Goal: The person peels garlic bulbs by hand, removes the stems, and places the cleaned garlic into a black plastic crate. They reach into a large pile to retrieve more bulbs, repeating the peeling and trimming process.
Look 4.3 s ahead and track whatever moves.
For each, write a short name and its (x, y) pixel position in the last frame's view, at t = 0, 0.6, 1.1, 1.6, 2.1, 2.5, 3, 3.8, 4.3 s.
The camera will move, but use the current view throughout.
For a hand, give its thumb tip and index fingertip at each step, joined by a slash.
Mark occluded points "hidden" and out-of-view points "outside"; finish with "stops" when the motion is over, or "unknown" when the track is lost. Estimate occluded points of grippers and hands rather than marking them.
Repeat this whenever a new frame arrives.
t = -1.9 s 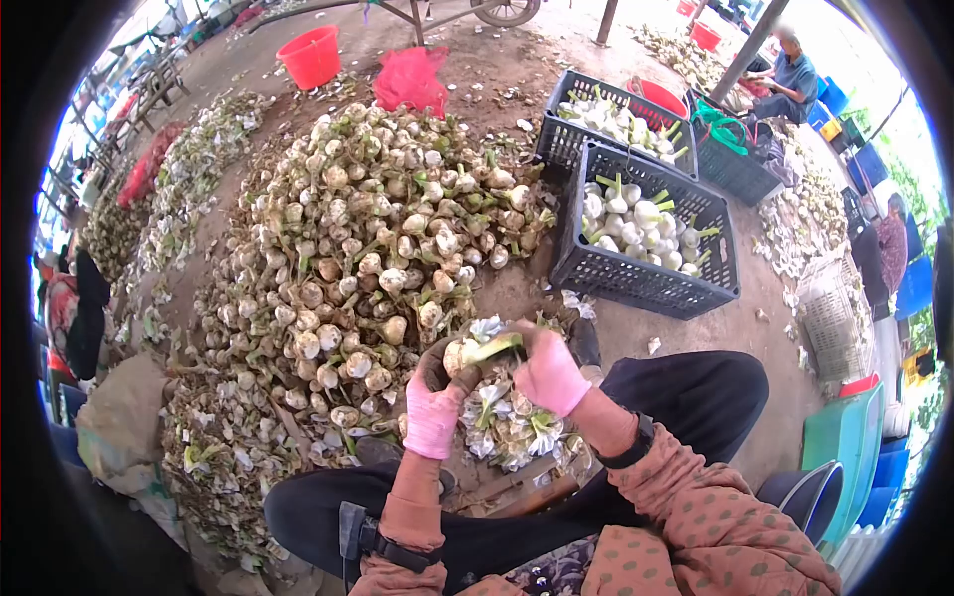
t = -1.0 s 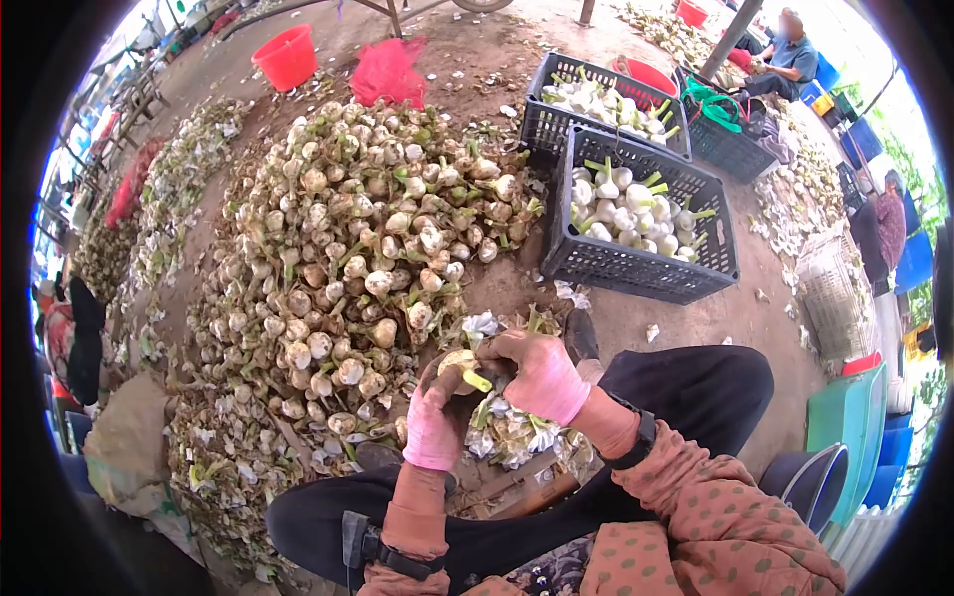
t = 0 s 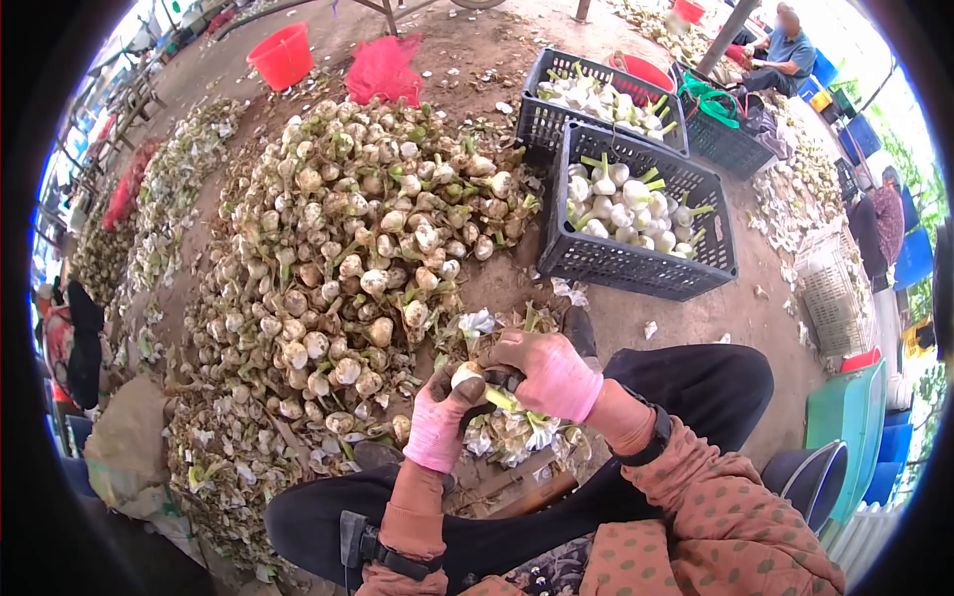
garlic bulb with green stem: (468, 381) (477, 374) (609, 169) (611, 160) hidden hidden hidden hidden hidden
garlic bulb with short stem: hidden hidden hidden hidden hidden (428, 288) (449, 348) (440, 389) (450, 381)
left hand: (474, 381)/(472, 364) (485, 378)/(473, 366) (463, 370)/(454, 359) (465, 366)/(459, 357) (463, 361)/(457, 356) (437, 355)/(426, 343) (458, 363)/(441, 348) (444, 410)/(421, 370) (451, 404)/(434, 357)
right hand: (514, 378)/(491, 363) (507, 391)/(476, 345) (603, 185)/(602, 171) (613, 163)/(608, 150) (479, 267)/(466, 268) (441, 289)/(419, 269) (469, 351)/(455, 317) (433, 369)/(436, 357) (465, 377)/(451, 348)

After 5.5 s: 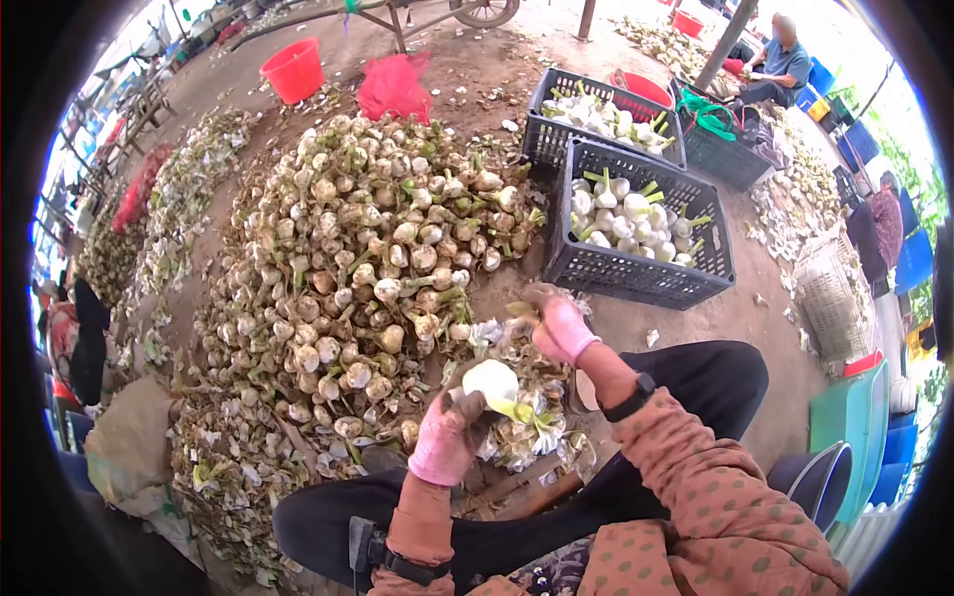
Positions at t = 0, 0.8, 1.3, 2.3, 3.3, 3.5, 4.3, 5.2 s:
garlic bulb with long green stem: hidden hidden hidden hidden hidden (464, 388) (458, 372) (453, 370)
left hand: (480, 396)/(484, 368) (508, 407)/(494, 380) (508, 400)/(493, 373) (512, 402)/(484, 374) (453, 380)/(442, 363) (451, 383)/(434, 362) (473, 388)/(440, 355) (480, 376)/(458, 351)
right hand: (533, 306)/(522, 288) (508, 362)/(498, 350) (523, 378)/(500, 366) (537, 376)/(510, 345) (424, 342)/(425, 320) (457, 368)/(460, 358) (464, 350)/(462, 340) (492, 354)/(487, 337)

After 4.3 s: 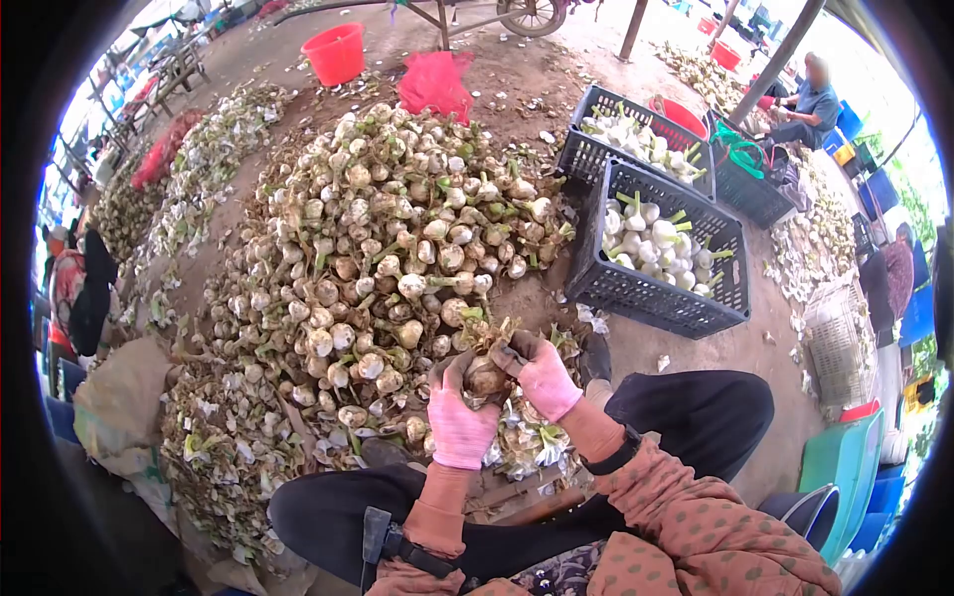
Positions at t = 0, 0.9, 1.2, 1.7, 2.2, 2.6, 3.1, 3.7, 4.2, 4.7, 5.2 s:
garlic bulb with long green stem: (484, 375) (480, 373) (522, 388) (520, 381) (521, 396) (512, 376) (644, 238) hidden hidden hidden hidden
garlic bulb with green stem: hidden hidden hidden hidden hidden hidden hidden (468, 367) (485, 368) (481, 369) (497, 372)
left hand: (497, 393)/(469, 356) (507, 382)/(486, 354) (536, 411)/(515, 360) (527, 400)/(513, 364) (514, 406)/(511, 365) (502, 377)/(490, 360) (509, 404)/(504, 387) (481, 386)/(458, 357) (499, 386)/(474, 347) (467, 371)/(477, 356) (516, 390)/(498, 353)
right hand: (493, 353)/(491, 344) (520, 361)/(517, 343) (549, 341)/(538, 325) (536, 373)/(527, 357) (543, 376)/(524, 358) (520, 406)/(511, 356) (613, 265)/(603, 254) (479, 349)/(476, 341) (487, 347)/(486, 331) (509, 366)/(506, 348) (531, 361)/(528, 341)

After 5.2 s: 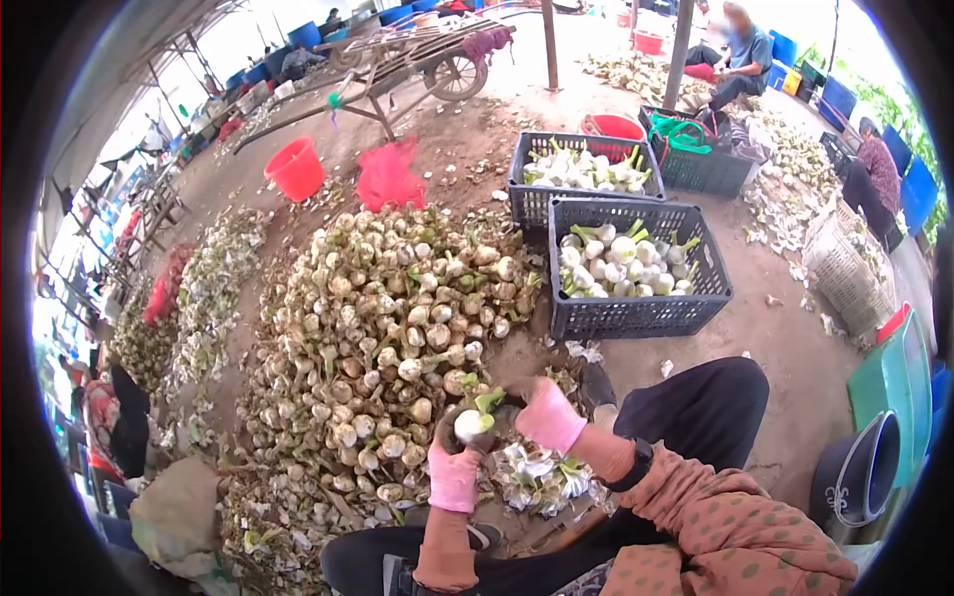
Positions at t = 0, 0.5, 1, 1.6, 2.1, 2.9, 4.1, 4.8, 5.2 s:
garlic bulb with green stem: (471, 426) (493, 440) (497, 445) (495, 425) hidden hidden hidden hidden hidden
large garlic bulb with green stem: (456, 381) (456, 381) (456, 381) (456, 381) (456, 381) (481, 425) (488, 418) (502, 442) (478, 437)
left hand: (489, 437)/(470, 410) (501, 458)/(483, 426) (470, 444)/(478, 420) (481, 438)/(486, 431) (501, 441)/(498, 426) (493, 433)/(447, 397) (468, 421)/(450, 409) (458, 432)/(445, 412) (422, 427)/(420, 409)
right hand: (497, 410)/(491, 394) (510, 427)/(495, 406) (503, 420)/(495, 408) (495, 429)/(485, 408) (488, 332)/(485, 315) (483, 388)/(480, 383) (501, 426)/(493, 411) (532, 452)/(527, 443) (510, 438)/(499, 410)

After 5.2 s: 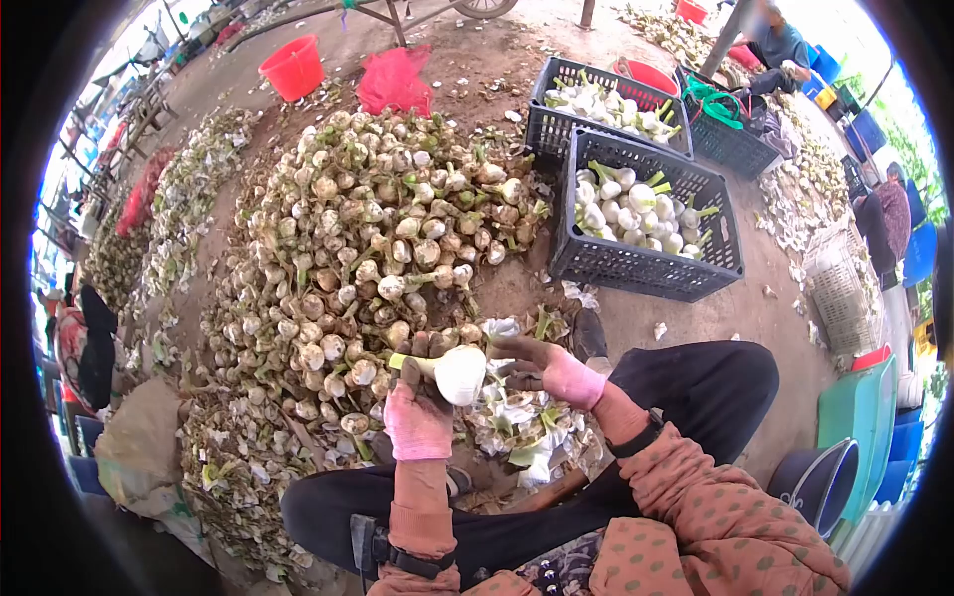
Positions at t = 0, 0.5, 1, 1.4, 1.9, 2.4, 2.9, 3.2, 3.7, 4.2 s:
large garlic bulb with green stem: (461, 374) (463, 390) (476, 394) (478, 371) (513, 360) (479, 351) (491, 356) (615, 218) hidden hidden
garlic bulb with long green stem: (443, 276) (443, 276) (443, 276) (443, 276) (443, 276) (443, 276) (443, 276) (443, 276) (444, 265) (442, 356)
left hand: (407, 363)/(405, 340) (412, 366)/(410, 337) (459, 369)/(448, 336) (426, 356)/(418, 331) (474, 352)/(464, 334) (435, 345)/(425, 340) (459, 352)/(447, 345) (495, 379)/(483, 353) (474, 368)/(463, 352) (456, 368)/(423, 338)
right hand: (506, 385)/(495, 350) (534, 404)/(521, 396) (495, 368)/(489, 357) (515, 392)/(505, 350) (539, 354)/(495, 354) (529, 377)/(507, 377) (502, 377)/(503, 339) (599, 232)/(582, 223) (440, 289)/(433, 274) (446, 337)/(442, 332)

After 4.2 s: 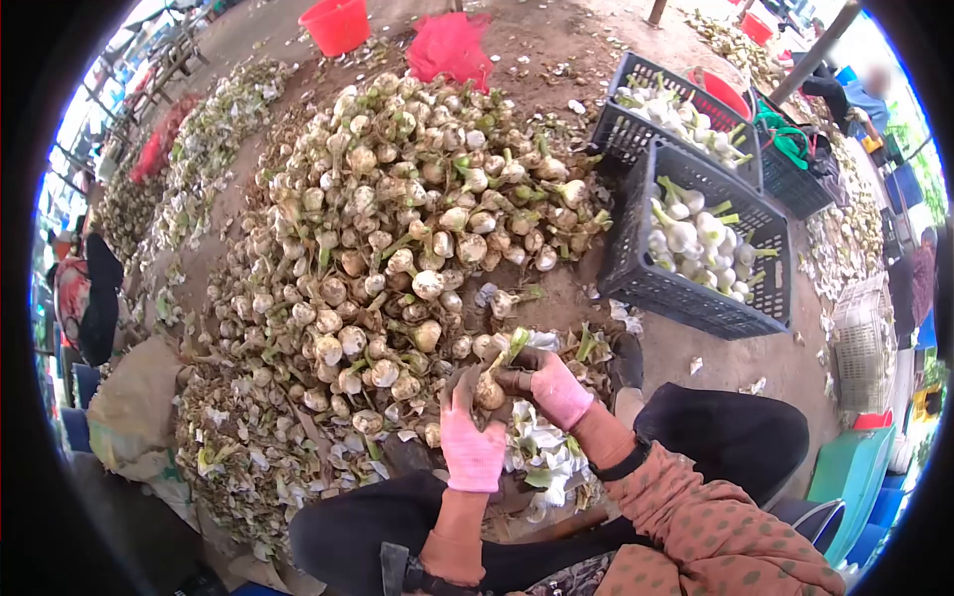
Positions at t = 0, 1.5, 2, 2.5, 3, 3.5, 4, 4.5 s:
garlic bulb with long green stem: (489, 390) (537, 447) (573, 453) (546, 449) (557, 449) (663, 261) hidden hidden
left hand: (505, 408)/(472, 370) (552, 462)/(530, 410) (568, 475)/(555, 409) (539, 457)/(537, 407) (576, 462)/(529, 391) (479, 420)/(448, 386) (486, 418)/(459, 377) (521, 425)/(497, 385)
right hand: (499, 372)/(491, 360) (561, 409)/(562, 387) (598, 429)/(584, 382) (563, 420)/(564, 406) (584, 430)/(574, 383) (677, 274)/(661, 268) (510, 365)/(505, 348) (526, 390)/(520, 372)

